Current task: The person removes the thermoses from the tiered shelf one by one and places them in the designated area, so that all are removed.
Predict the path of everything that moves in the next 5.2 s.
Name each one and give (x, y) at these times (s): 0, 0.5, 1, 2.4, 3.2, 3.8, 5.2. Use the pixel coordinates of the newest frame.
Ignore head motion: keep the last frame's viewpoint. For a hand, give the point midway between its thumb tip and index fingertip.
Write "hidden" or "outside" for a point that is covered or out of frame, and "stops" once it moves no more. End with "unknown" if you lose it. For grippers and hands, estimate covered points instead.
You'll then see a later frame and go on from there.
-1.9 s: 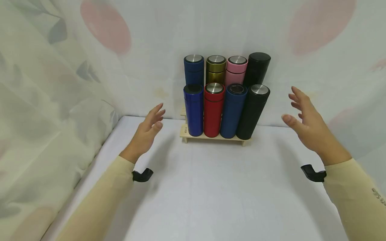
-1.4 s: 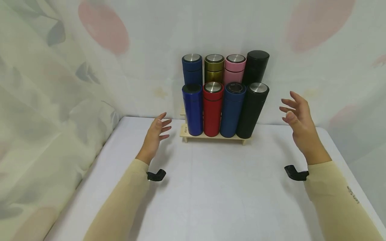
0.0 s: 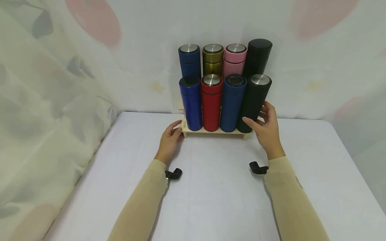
black thermos with silver lid: (253, 104) (254, 104) (255, 105) (280, 106) (280, 109) stops
right hand: (249, 108) (248, 108) (249, 108) (274, 108) (275, 112) (276, 111) (307, 95)

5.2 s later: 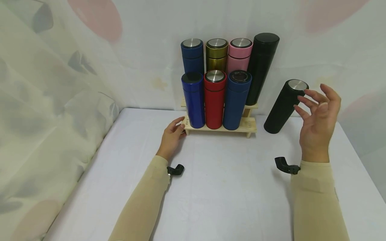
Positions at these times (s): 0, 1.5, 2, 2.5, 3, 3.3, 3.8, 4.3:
matte blue thermos with dark lid: (236, 100) (236, 100) (237, 100) (237, 100) (241, 104) (248, 107) (262, 106) (282, 101)
right hand: (316, 92) (242, 109) (234, 103) (233, 103) (236, 107) (243, 108) (257, 109) (276, 105)

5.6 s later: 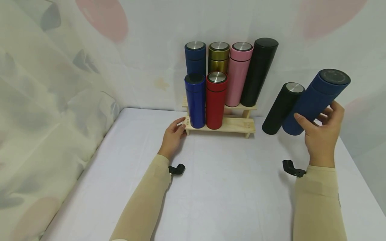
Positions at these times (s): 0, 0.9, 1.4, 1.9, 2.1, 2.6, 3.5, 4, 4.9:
matte blue thermos with dark lid: (315, 102) (309, 111) (308, 112) (306, 111) stops
right hand: (309, 105) (306, 113) (305, 115) (302, 113) (302, 113) (301, 112) (324, 105) (338, 98) (289, 99)

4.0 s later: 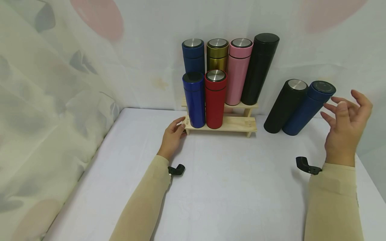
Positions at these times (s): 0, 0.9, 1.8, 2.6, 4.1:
red thermos with silver lid: (215, 100) (215, 100) (215, 100) (216, 99) (227, 105)
right hand: (343, 95) (291, 97) (242, 111) (215, 102) (223, 106)

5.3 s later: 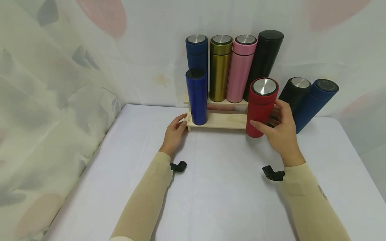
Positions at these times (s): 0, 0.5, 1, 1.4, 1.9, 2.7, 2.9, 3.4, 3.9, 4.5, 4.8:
red thermos with silver lid: (261, 108) (296, 101) (318, 99) (337, 98) (346, 100) (343, 112) (339, 115) (336, 112) (334, 109) stops
right hand: (258, 109) (292, 101) (313, 100) (332, 100) (342, 101) (343, 111) (338, 114) (334, 113) stops

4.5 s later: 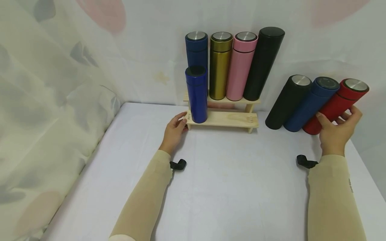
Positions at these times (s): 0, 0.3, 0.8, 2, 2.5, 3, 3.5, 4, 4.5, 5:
right hand: (331, 108) (331, 110) (347, 109) (329, 92) (293, 96) (254, 108) (229, 112) (214, 111) (202, 102) (196, 95)

